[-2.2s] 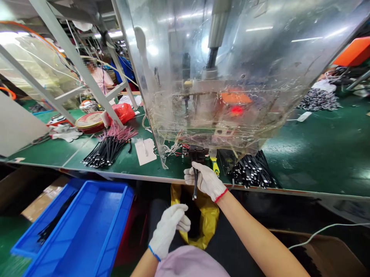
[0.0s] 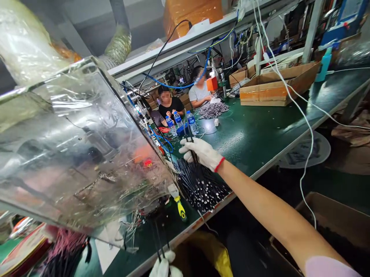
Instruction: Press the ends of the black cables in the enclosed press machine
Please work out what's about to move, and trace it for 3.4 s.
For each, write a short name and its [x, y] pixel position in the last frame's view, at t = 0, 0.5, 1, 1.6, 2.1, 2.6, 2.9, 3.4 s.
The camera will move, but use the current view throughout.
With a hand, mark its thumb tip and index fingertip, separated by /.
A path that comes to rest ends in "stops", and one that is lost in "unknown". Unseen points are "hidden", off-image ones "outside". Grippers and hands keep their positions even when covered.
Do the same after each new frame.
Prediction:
pair of black cables: hidden hidden [151, 245] [142, 258] outside outside outside outside
pair of black cables: [190, 143] [178, 237] [217, 262] outside [172, 269] [169, 259] [166, 249] [166, 246]
right hand: [183, 142]/[182, 143] [166, 242]/[165, 250] [204, 271]/outside outside/[174, 256] [150, 256]/[152, 249] [150, 233]/[152, 252] [149, 225]/[148, 240] [151, 224]/[148, 239]

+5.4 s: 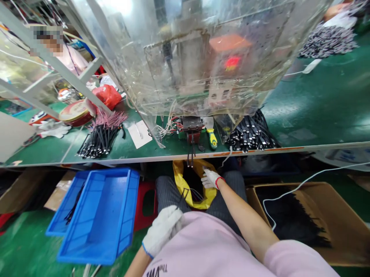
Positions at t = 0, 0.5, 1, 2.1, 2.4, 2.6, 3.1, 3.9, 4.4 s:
pair of black cables: [182, 200] [192, 197] [156, 181] [179, 157] [180, 158] [177, 157] [174, 192] [174, 181] [170, 182]
pair of black cables: [191, 152] [191, 152] [191, 152] [190, 152] [191, 151] [191, 149] [185, 192] [184, 176] [179, 178]
pair of black cables: hidden hidden hidden hidden hidden hidden [206, 180] [197, 160] [195, 156]
left hand: [181, 210]/[182, 217] [190, 206]/[189, 219] [168, 186]/[169, 183] [202, 160]/[198, 162] [201, 162]/[200, 162] [198, 160]/[200, 166] [189, 201]/[189, 209] [187, 180]/[191, 178] [184, 182]/[186, 181]

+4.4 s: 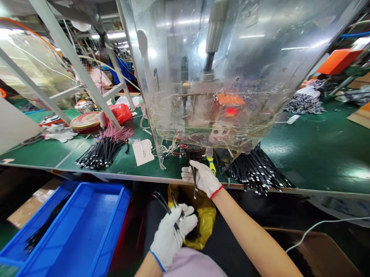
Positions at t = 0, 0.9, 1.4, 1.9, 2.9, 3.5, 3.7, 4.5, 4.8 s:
pair of black cables: [166, 206] [166, 223] [175, 227] [148, 214] [184, 185] [170, 219] [166, 218] [173, 204] [169, 202]
pair of black cables: [175, 203] [182, 222] [186, 226] [138, 220] [184, 185] [174, 217] hidden hidden hidden
pair of black cables: [194, 182] [191, 181] [191, 181] [191, 181] [193, 177] [187, 208] [176, 218] [182, 198] [178, 196]
pair of black cables: hidden hidden hidden hidden hidden [213, 204] [197, 210] [196, 191] [196, 185]
left hand: [181, 208]/[183, 207] [177, 237]/[178, 249] [184, 239]/[181, 255] [159, 232]/[155, 214] [201, 192]/[202, 190] [184, 237]/[183, 252] [182, 225]/[184, 232] [186, 206]/[190, 206] [183, 204]/[188, 203]
right hand: [190, 162]/[190, 169] [186, 203]/[183, 205] [189, 192]/[188, 198] [194, 202]/[197, 202] [243, 142]/[242, 144] [212, 189]/[210, 185] [192, 190]/[190, 189] [189, 172]/[189, 181] [190, 164]/[190, 174]

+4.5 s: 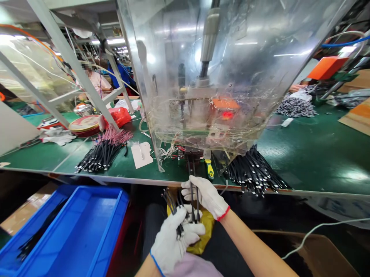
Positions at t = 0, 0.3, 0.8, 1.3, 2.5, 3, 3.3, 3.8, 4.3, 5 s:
pair of black cables: [172, 205] [168, 204] [166, 205] [165, 211] [166, 233] [174, 200] [178, 182] [180, 184] [172, 210] [172, 205]
pair of black cables: [180, 200] [176, 198] [173, 201] [174, 210] [186, 235] hidden hidden hidden hidden hidden
pair of black cables: [194, 192] [194, 186] [190, 182] [191, 183] [191, 183] [191, 183] [193, 175] [192, 179] [187, 194] hidden
pair of black cables: hidden hidden hidden hidden hidden hidden hidden hidden [288, 145] [190, 192]
left hand: [184, 207]/[188, 207] [181, 205]/[186, 205] [180, 208]/[184, 208] [177, 221]/[179, 222] [174, 256]/[171, 257] [179, 188]/[179, 181] [195, 184]/[191, 180] [196, 191]/[193, 189] [186, 220]/[187, 225] [185, 203]/[190, 205]
right hand: [187, 174]/[187, 182] [188, 166]/[188, 176] [187, 164]/[187, 172] [192, 182]/[188, 195] [197, 191]/[198, 191] [220, 196]/[218, 201] [252, 146]/[249, 148] [252, 130]/[251, 132] [264, 167]/[266, 162] [187, 173]/[185, 179]

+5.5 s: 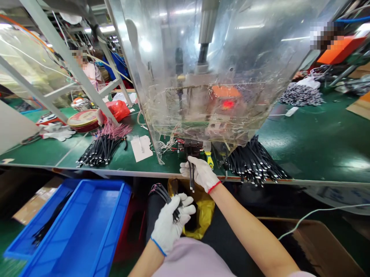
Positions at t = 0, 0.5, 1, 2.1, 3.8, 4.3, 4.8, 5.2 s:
pair of black cables: [166, 198] [167, 198] [166, 213] hidden hidden [174, 171] [182, 178] [173, 202]
pair of black cables: [192, 176] [191, 176] [188, 174] [188, 174] [188, 174] [187, 168] [191, 169] [187, 190]
left hand: [179, 196]/[183, 196] [180, 199]/[184, 200] [178, 228]/[180, 238] unknown
right hand: [188, 157]/[187, 165] [188, 157]/[186, 164] [187, 193]/[182, 196] [190, 179]/[191, 179] [206, 195]/[208, 199] [239, 145]/[242, 145] [253, 124]/[252, 128] [250, 156]/[251, 151]

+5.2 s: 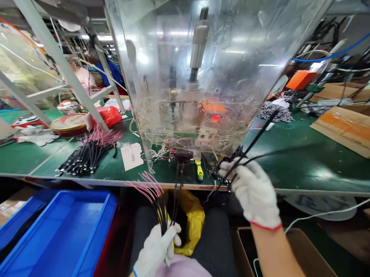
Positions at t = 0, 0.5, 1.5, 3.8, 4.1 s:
pair of black cables: [162, 213] [160, 214] [154, 211] hidden hidden
pair of black cables: [249, 154] [182, 188] [182, 185] stops
left hand: [175, 225]/[176, 230] [174, 216]/[176, 218] [169, 209]/[172, 209] unknown
right hand: [234, 166]/[235, 162] [179, 178]/[181, 177] [178, 165]/[177, 173] [236, 161]/[233, 163] [229, 147]/[231, 146]

